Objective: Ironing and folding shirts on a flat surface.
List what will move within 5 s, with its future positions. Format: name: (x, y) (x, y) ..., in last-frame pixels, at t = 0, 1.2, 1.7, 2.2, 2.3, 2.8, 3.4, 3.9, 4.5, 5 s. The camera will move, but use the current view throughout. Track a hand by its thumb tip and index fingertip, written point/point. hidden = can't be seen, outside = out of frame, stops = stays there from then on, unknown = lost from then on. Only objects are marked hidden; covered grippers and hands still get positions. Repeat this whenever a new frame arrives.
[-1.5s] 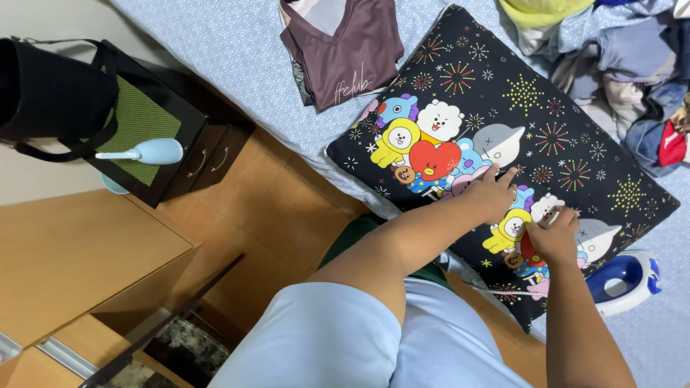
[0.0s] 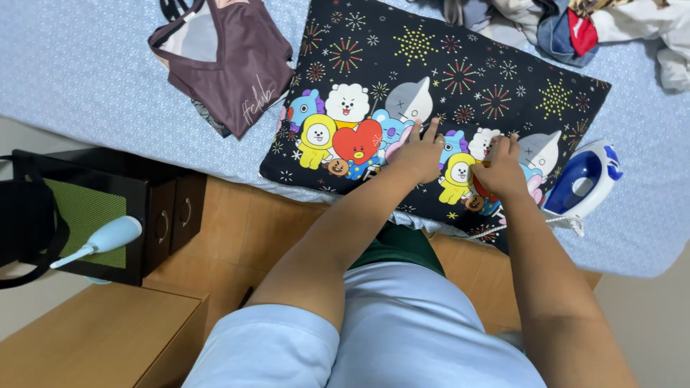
light blue T-shirt with printed quote: hidden hidden outside outside outside (447, 49) (513, 99) (458, 96) (463, 90) (553, 36)
left hand: (430, 168)/(441, 137) (510, 21)/outside (477, 15)/outside (475, 36)/outside (462, 57)/(481, 27) (382, 104)/(388, 87) outside (415, 172)/(428, 119) (460, 161)/(459, 126) outside
right hand: (473, 167)/(497, 138) outside outside (524, 65)/(540, 48) (510, 105)/(548, 63) (496, 125)/(489, 128) (624, 148)/(653, 59) (490, 170)/(531, 137) (502, 155)/(507, 136) (663, 106)/outside

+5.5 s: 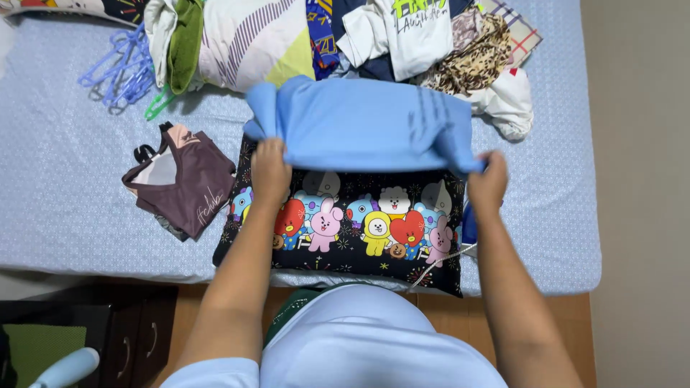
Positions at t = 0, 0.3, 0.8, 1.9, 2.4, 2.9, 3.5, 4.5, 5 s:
light blue T-shirt with printed quote: (364, 124) (355, 166) (363, 173) (391, 185) (384, 183) (388, 167) (339, 181) (385, 104) (351, 178)
left hand: (282, 159)/(284, 149) (278, 214)/(281, 205) (319, 221)/(317, 208) (399, 188)/(403, 168) (379, 190)/(378, 168) (339, 139)/(328, 109) (325, 260)/(323, 229) (288, 107)/(291, 98) (277, 243)/(285, 228)
right hand: (478, 165)/(482, 159) (436, 235)/(435, 222) (402, 232)/(408, 217) (459, 168)/(431, 157) (454, 191)/(444, 189) (499, 82)/(499, 84) (381, 243)/(382, 214) (520, 133)/(523, 127) (454, 244)/(451, 238)

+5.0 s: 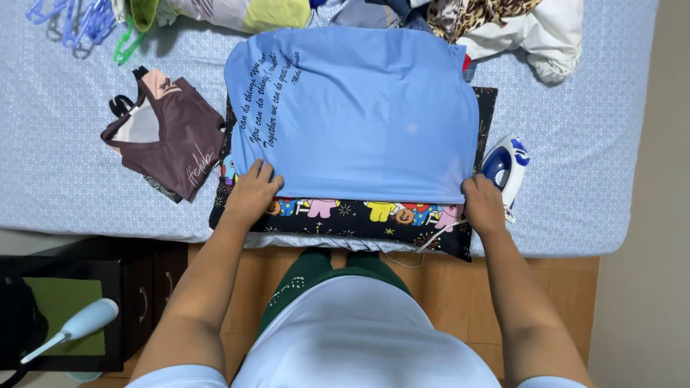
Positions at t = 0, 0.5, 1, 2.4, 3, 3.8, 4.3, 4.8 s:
light blue T-shirt with printed quote: (354, 116) (333, 141) (333, 141) (333, 141) (333, 141) (333, 141) (349, 129) (346, 130)
blue and white clothes iron: (503, 170) (483, 180) (486, 180) (313, 179) (417, 186) (400, 186) (263, 171) (220, 171)
left hand: (270, 196)/(277, 179) (319, 194)/(313, 166) (326, 201)/(312, 157) (315, 212)/(306, 162) (343, 213)/(353, 166) (344, 213)/(350, 168) (246, 175)/(223, 172) (251, 190)/(247, 193)
right hand: (468, 195)/(466, 188) (487, 181)/(500, 170) (487, 203)/(498, 190) (357, 186)/(375, 182) (431, 191)/(442, 197) (430, 194)/(442, 193) (317, 162)/(332, 150) (288, 156)/(304, 146)

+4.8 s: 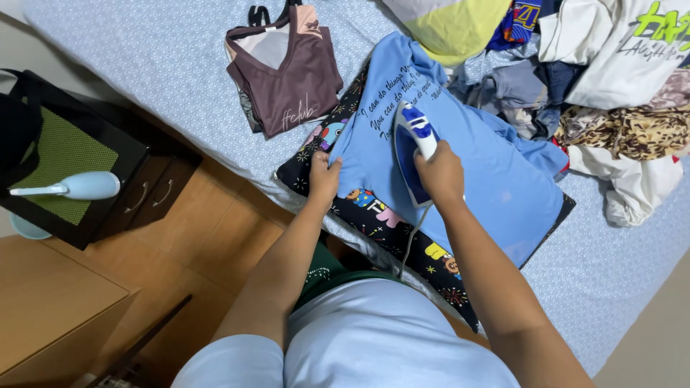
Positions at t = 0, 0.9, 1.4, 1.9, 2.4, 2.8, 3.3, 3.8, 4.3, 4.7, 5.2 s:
light blue T-shirt with printed quote: (447, 156) (433, 147) (431, 144) (437, 140) (436, 141) (439, 146) (452, 163) (452, 163) (452, 163) (451, 168) (495, 205)
blue and white clothes iron: (415, 149) (346, 150) (222, 162) (263, 151) (270, 159) (335, 174) (587, 286) outside (654, 335) outside outside
left hand: (340, 158)/(332, 157) (315, 141)/(307, 141) (317, 153)/(313, 149) (316, 172)/(305, 165) (308, 184)/(296, 167) (303, 184)/(296, 161) (377, 198)/(385, 166) (402, 207)/(441, 193) (388, 197)/(427, 182) (389, 195)/(424, 179) (430, 256)/(457, 237)
right hand: (416, 156)/(432, 155) (423, 188)/(436, 184) (423, 182)/(436, 181) (352, 155)/(358, 140) (352, 159)/(354, 143) (390, 169)/(398, 155) (477, 265)/(492, 261) (545, 287)/(547, 294) (528, 283)/(557, 297) (528, 244)/(535, 244) (590, 285)/(593, 275)

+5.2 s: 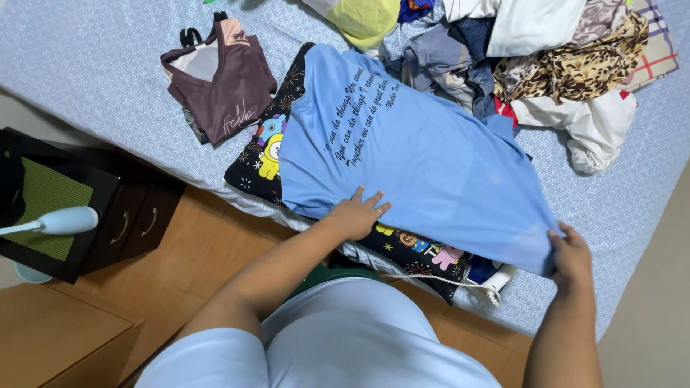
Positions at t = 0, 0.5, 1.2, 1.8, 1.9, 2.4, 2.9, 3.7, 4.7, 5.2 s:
light blue T-shirt with printed quote: (415, 162) (404, 153) (370, 142) (355, 132) (355, 132) (355, 132) (372, 139) (383, 159) (373, 151) (366, 160)
blue and white clothes iron: (487, 274) (496, 250) (324, 115) (257, 82) (269, 84) (260, 95) (392, 139) (507, 256) (485, 248) (485, 248)
left hand: (366, 225)/(390, 202) (298, 157)/(283, 149) (281, 160)/(267, 141) (269, 161)/(260, 142) (268, 167)/(267, 136) (265, 169)/(268, 135) (265, 168)/(267, 136) (247, 136)/(237, 134) (356, 215)/(361, 210) (339, 243)/(340, 243)
right hand: (550, 231)/(554, 221) (507, 255)/(537, 254) (472, 196)/(493, 189) (326, 115)/(345, 107) (341, 113)/(361, 109) (293, 127)/(308, 114) (403, 158)/(424, 160) (514, 255)/(524, 269) (442, 243)/(443, 236) (430, 278)/(426, 275)

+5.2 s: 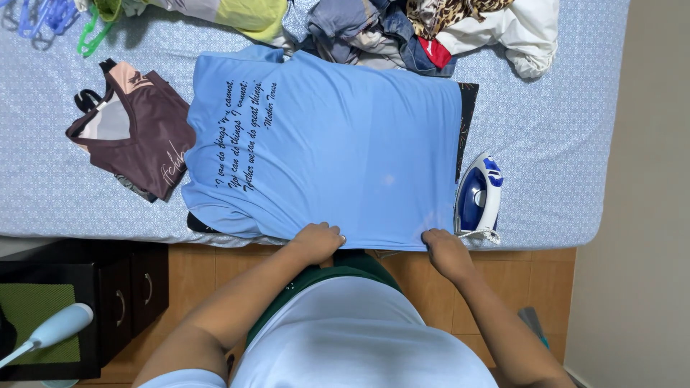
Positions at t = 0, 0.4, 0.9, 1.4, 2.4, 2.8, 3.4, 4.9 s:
light blue T-shirt with printed quote: (323, 153) (317, 153) (320, 155) (320, 155) (320, 155) (320, 155) (320, 155) (342, 139)
blue and white clothes iron: (479, 196) (479, 196) (477, 201) (484, 186) (439, 177) (462, 169) (498, 178) (517, 160)
left hand: (332, 246)/(334, 245) (342, 229)/(342, 229) (339, 184)/(332, 133) (344, 183)/(336, 136) (341, 186)/(325, 134) (341, 185)/(326, 132) (340, 209)/(335, 174) (383, 117)/(390, 91)
right hand: (433, 245)/(428, 243) (432, 229)/(427, 223) (482, 209)/(499, 208) (481, 205)/(489, 188) (444, 177)/(457, 183) (468, 171)/(472, 175) (493, 180)/(512, 181) (442, 121)/(456, 98)

